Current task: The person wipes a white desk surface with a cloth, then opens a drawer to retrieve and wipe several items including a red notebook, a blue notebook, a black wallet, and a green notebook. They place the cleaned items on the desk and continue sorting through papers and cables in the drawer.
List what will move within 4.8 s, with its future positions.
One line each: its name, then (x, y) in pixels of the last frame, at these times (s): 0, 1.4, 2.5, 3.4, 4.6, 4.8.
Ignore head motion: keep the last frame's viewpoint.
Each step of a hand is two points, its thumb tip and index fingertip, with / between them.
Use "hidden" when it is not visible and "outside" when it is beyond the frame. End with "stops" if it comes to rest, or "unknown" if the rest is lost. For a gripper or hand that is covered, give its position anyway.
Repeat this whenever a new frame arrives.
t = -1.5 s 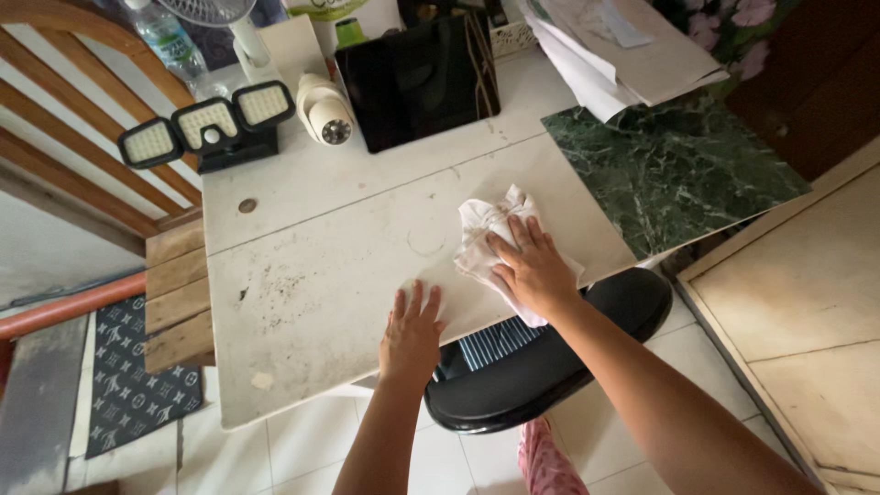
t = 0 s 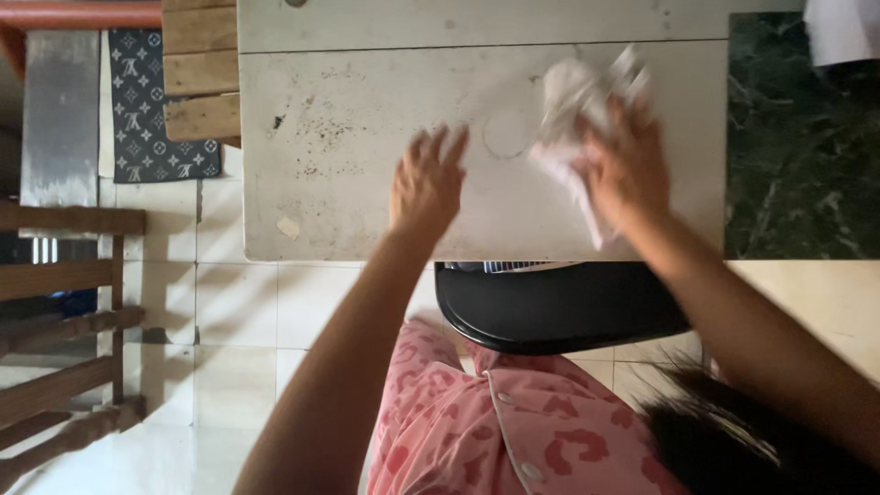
white cloth: (588, 127) (615, 111) (402, 154) (404, 104) stops
black folding chair with striped cushion: (557, 302) (557, 302) (557, 302) (557, 302) (555, 269) (554, 283)
left hand: (462, 173)/(462, 128) (395, 158)/(412, 98) (357, 177)/(349, 115) (364, 143)/(362, 83) (393, 181)/(413, 123) (388, 193)/(405, 135)
right hand: (577, 166)/(580, 121) (579, 131)/(605, 92) (394, 190)/(392, 148) (387, 138)/(391, 93) (573, 306)/(553, 281) (583, 342)/(562, 308)

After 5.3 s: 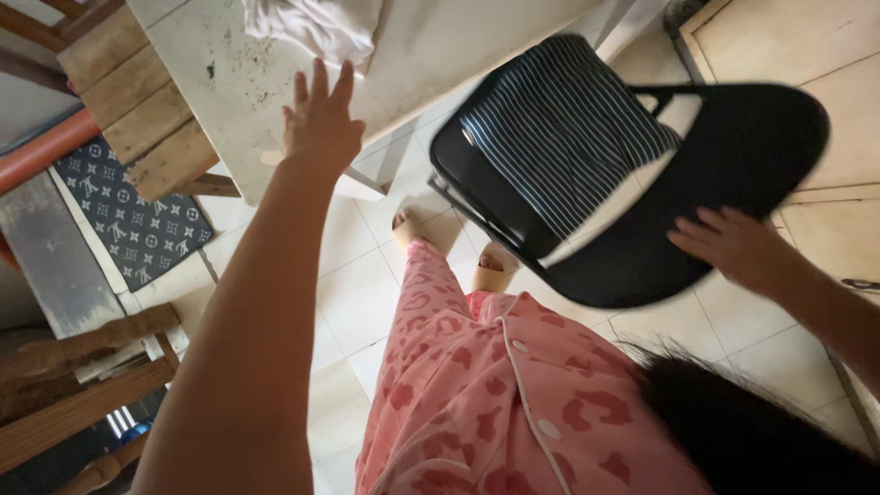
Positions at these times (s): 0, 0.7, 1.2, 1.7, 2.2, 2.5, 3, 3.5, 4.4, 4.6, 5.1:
white cloth: (314, 25) (314, 25) (341, 8) (358, 79) (537, 0) (546, 1) outside outside outside outside outside
black folding chair with striped cushion: (612, 172) (676, 245) (675, 152) stops
wooden desk drawer: hidden hidden hidden hidden (528, 53) (528, 53) (528, 53) (528, 53) (528, 53) (536, 43) (569, 111)
left hand: (360, 129)/(346, 62) (349, 103)/(339, 35) (355, 52)/outside (392, 40)/outside outside (503, 15)/outside (515, 30)/outside (491, 10)/outside (555, 81)/(555, 43) (554, 59)/(543, 35) (610, 169)/(604, 142)
right hand: (719, 249)/(670, 230) (786, 372)/(764, 340) (487, 36)/(451, 4) outside (518, 2)/outside (519, 60)/outside outside (407, 34)/outside outside outside outside

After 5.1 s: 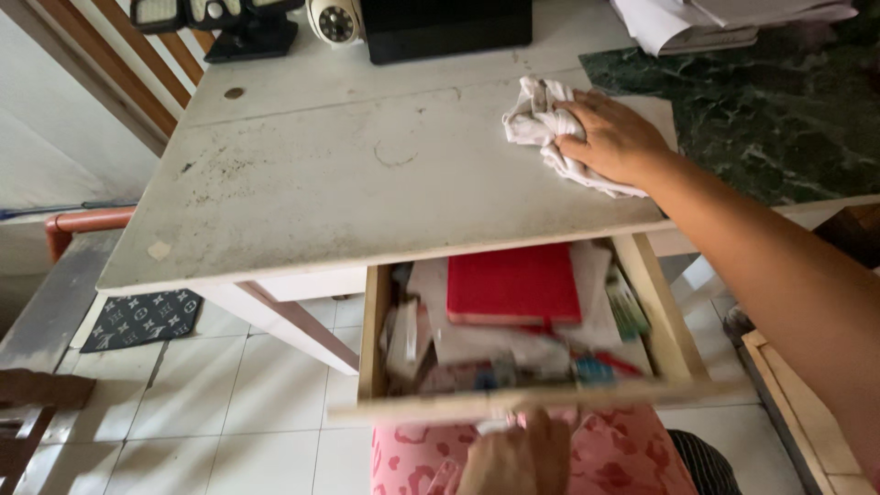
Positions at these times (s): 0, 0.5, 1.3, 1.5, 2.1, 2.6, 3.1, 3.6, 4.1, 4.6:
white cloth: (575, 135) (571, 140) (552, 141) (552, 147) (553, 129) (549, 90) (549, 90) (549, 90) (563, 96) (454, 84)
wooden desk drawer: (520, 330) (523, 368) (516, 325) stops
red notebook with metal lock: (512, 285) (512, 285) (492, 360) (501, 354) (501, 337) (413, 136) (427, 133) (421, 106) (405, 92) (395, 82)
left hand: (531, 421)/(535, 380) (527, 436)/(537, 399) (472, 349)/(437, 321) (480, 356)/(445, 349) (467, 380)/(471, 346) (387, 206)/(386, 196) (365, 157)/(372, 137) (409, 135)/(397, 138) (402, 137)/(383, 122) (402, 134)/(380, 113)
right hand: (561, 143)/(566, 101) (561, 146)/(567, 106) (541, 149)/(558, 116) (542, 159)/(559, 122) (542, 148)/(556, 108) (568, 110)/(515, 163) (504, 153)/(490, 156) (492, 139)/(488, 132) (576, 94)/(578, 68) (504, 131)/(474, 96)

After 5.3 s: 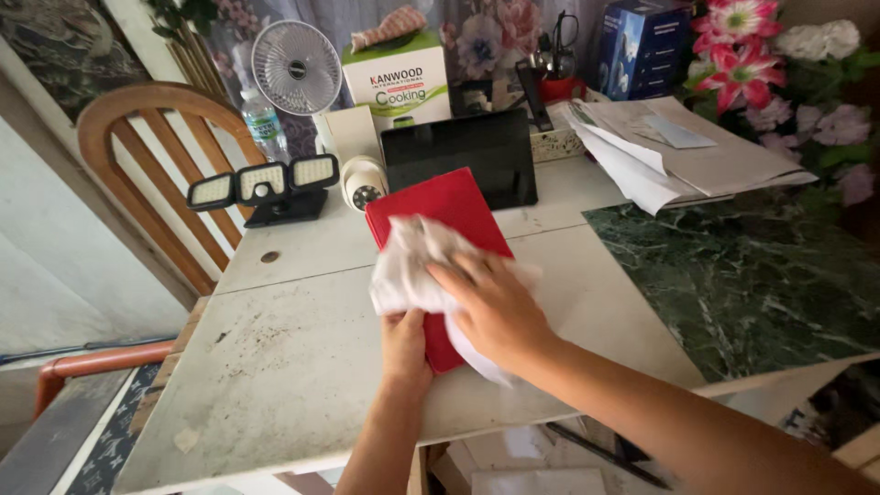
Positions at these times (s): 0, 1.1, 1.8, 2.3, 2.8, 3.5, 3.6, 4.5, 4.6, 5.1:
white cloth: (433, 282) (572, 342) (572, 342) (572, 342) (575, 329) (569, 382) stops
wooden desk drawer: (550, 465) (550, 465) (550, 465) (550, 465) (550, 465) (550, 465) (550, 465) (550, 465) (550, 465) outside
red notebook with metal lock: (440, 247) (535, 223) (752, 56) (679, 137) hidden hidden hidden hidden hidden hidden
left hand: (424, 292)/(401, 266) (445, 246)/(448, 235) (504, 258)/(510, 240) (499, 297)/(502, 278) (536, 337)/(540, 305) outside outside/(504, 483) outside/(520, 492) outside outside
right hand: (454, 309)/(430, 271) (570, 275)/(545, 250) (805, 69)/(787, 76) (736, 139)/(743, 136) (626, 317)/(612, 306) outside/(599, 487) outside/(603, 459) (584, 409)/(580, 355) (581, 408)/(574, 352) (584, 415)/(585, 366)

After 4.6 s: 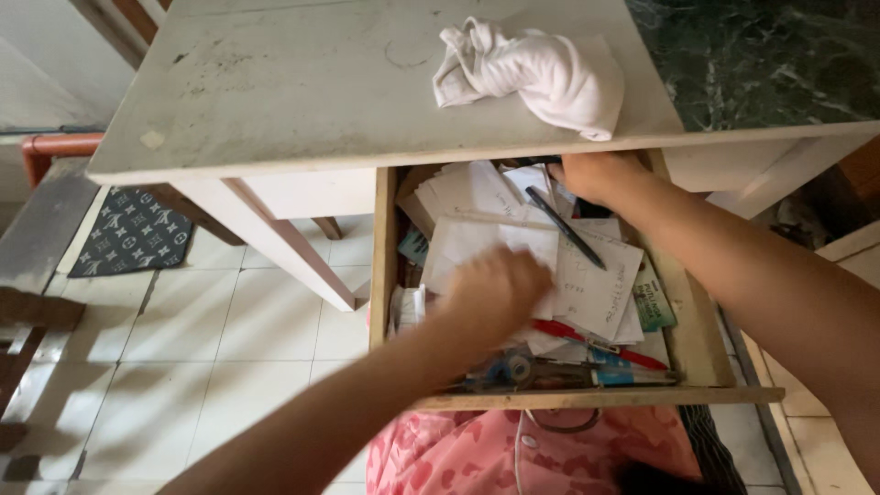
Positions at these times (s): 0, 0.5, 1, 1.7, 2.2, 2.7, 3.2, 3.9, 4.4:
white cloth: (533, 76) (533, 76) (533, 76) (533, 76) (533, 76) (501, 76) outside outside outside
wooden desk drawer: (543, 286) (542, 291) (544, 301) (554, 256) stops
blue GCash notebook: hidden hidden hidden (498, 181) (528, 192) (489, 271) (449, 119) (465, 78) outside
left hand: (539, 296)/(538, 282) (594, 434)/(577, 426) (575, 467)/(595, 464) (521, 188)/(525, 185) (513, 192)/(511, 196) (450, 282)/(452, 260) (427, 186)/(414, 151) (430, 23)/(453, 26) outside
right hand: (548, 170)/(552, 120) (550, 177)/(560, 139) (539, 163)/(553, 128) (544, 168)/(540, 144) (527, 254)/(516, 214) (501, 114)/(500, 70) outside (492, 6)/outside outside

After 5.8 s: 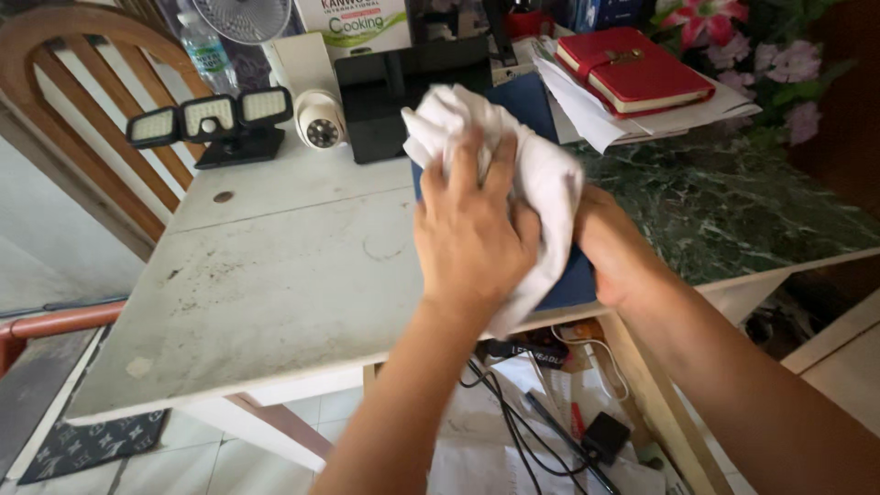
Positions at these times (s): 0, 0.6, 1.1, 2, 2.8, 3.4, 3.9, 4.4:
white cloth: (502, 179) (440, 246) (532, 240) (391, 240) (326, 302) (332, 291) (339, 302) (380, 310)
blue GCash notebook: (529, 186) (498, 172) (636, 10) (634, 101) stops
left hand: (520, 206)/(507, 139) (420, 186)/(429, 182) (511, 176)/(509, 191) (340, 194)/(373, 188) (261, 253)/(301, 239) (280, 250)/(314, 246) (284, 261)/(313, 244) (339, 263)/(360, 261)
right hand: (546, 196)/(527, 188) (552, 208)/(541, 191) (721, 33)/(710, 38) (661, 106)/(653, 105) (454, 288)/(460, 256) (457, 280)/(460, 251) (477, 307)/(475, 285) (513, 351)/(521, 300)

